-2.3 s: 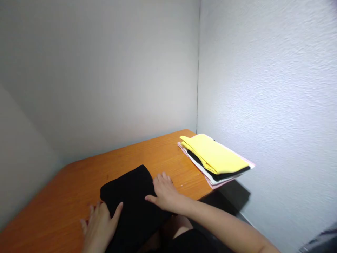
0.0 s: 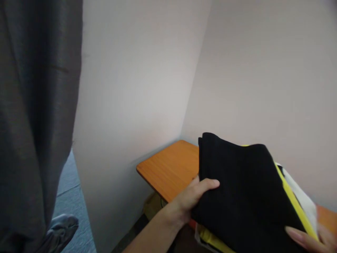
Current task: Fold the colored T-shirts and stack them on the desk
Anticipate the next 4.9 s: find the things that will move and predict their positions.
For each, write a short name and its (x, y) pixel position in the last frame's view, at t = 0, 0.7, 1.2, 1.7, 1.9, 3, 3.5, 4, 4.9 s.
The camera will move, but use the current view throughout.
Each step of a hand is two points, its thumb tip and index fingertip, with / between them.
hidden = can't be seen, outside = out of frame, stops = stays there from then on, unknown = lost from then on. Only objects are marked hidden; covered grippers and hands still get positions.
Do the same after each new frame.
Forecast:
plain black T-shirt: (245, 197) (172, 143) hidden hidden hidden hidden hidden hidden hidden
pink T-shirt: hidden (195, 124) (185, 141) (211, 172) (238, 221) outside outside outside (260, 235)
white T-shirt: (301, 198) (185, 130) (169, 139) stops
yellow T-shirt: (296, 204) (170, 133) (168, 147) stops
black T-shirt with small logo: (281, 171) (176, 133) hidden hidden hidden hidden hidden hidden hidden
left hand: (222, 182)/(227, 184) (163, 171)/(163, 165) (162, 171)/(163, 166) (163, 169)/(163, 166) (164, 170)/(164, 166) (236, 195)/(233, 195) (237, 149)/(220, 131) (243, 139)/(227, 132) (240, 177)/(233, 169)

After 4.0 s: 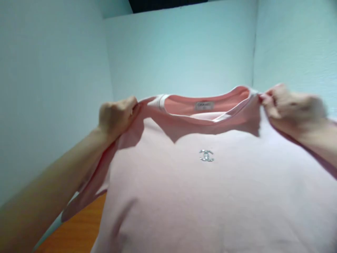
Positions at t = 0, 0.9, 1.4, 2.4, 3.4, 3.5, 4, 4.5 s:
pink T-shirt: (211, 186) (197, 185) (198, 190) (199, 188) (197, 193) stops
left hand: (141, 106)/(133, 108) (173, 149)/(168, 147) unknown

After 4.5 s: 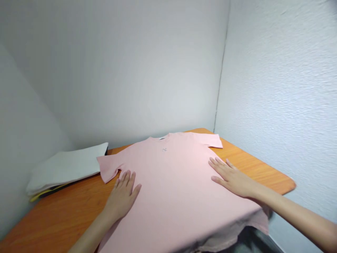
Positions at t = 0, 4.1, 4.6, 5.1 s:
pink T-shirt: (176, 190) (173, 184) (178, 188) (169, 184)
right hand: (213, 181)/(208, 164) (117, 149)/(120, 149) (156, 158)/(157, 151) (142, 166)/(147, 155)

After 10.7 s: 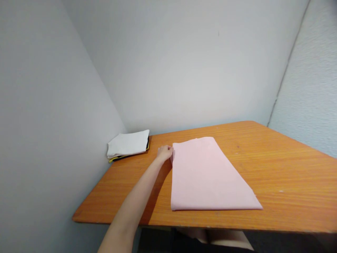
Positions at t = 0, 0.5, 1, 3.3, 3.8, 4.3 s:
pink T-shirt: (204, 176) (205, 176) (202, 176) (253, 145) stops
white T-shirt: (128, 143) (128, 143) (128, 143) (128, 143) (128, 138) (171, 208)
left hand: (173, 148)/(171, 151) (178, 147)/(174, 148) (174, 145)/(169, 141) (144, 154)/(139, 146) (130, 142)/(135, 143) (144, 208)/(151, 218)

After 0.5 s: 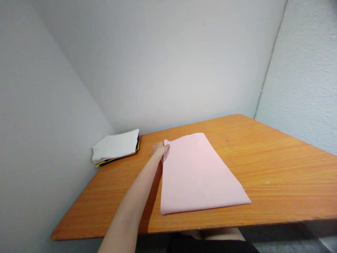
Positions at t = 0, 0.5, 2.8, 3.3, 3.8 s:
pink T-shirt: (196, 174) (192, 175) (240, 141) stops
white T-shirt: (116, 146) (116, 146) (113, 146) (111, 141) (157, 218)
left hand: (168, 146)/(165, 148) (164, 144)/(158, 140) (132, 156)/(126, 148) (113, 146)/(119, 146) (127, 222)/(136, 231)

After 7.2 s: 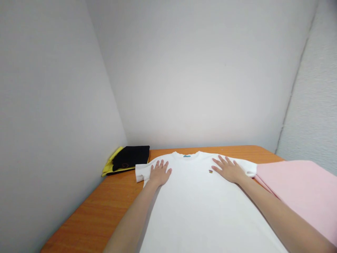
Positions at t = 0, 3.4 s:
white T-shirt: (200, 204) (182, 218)
right hand: (213, 168)/(213, 159) (162, 160)/(164, 155)

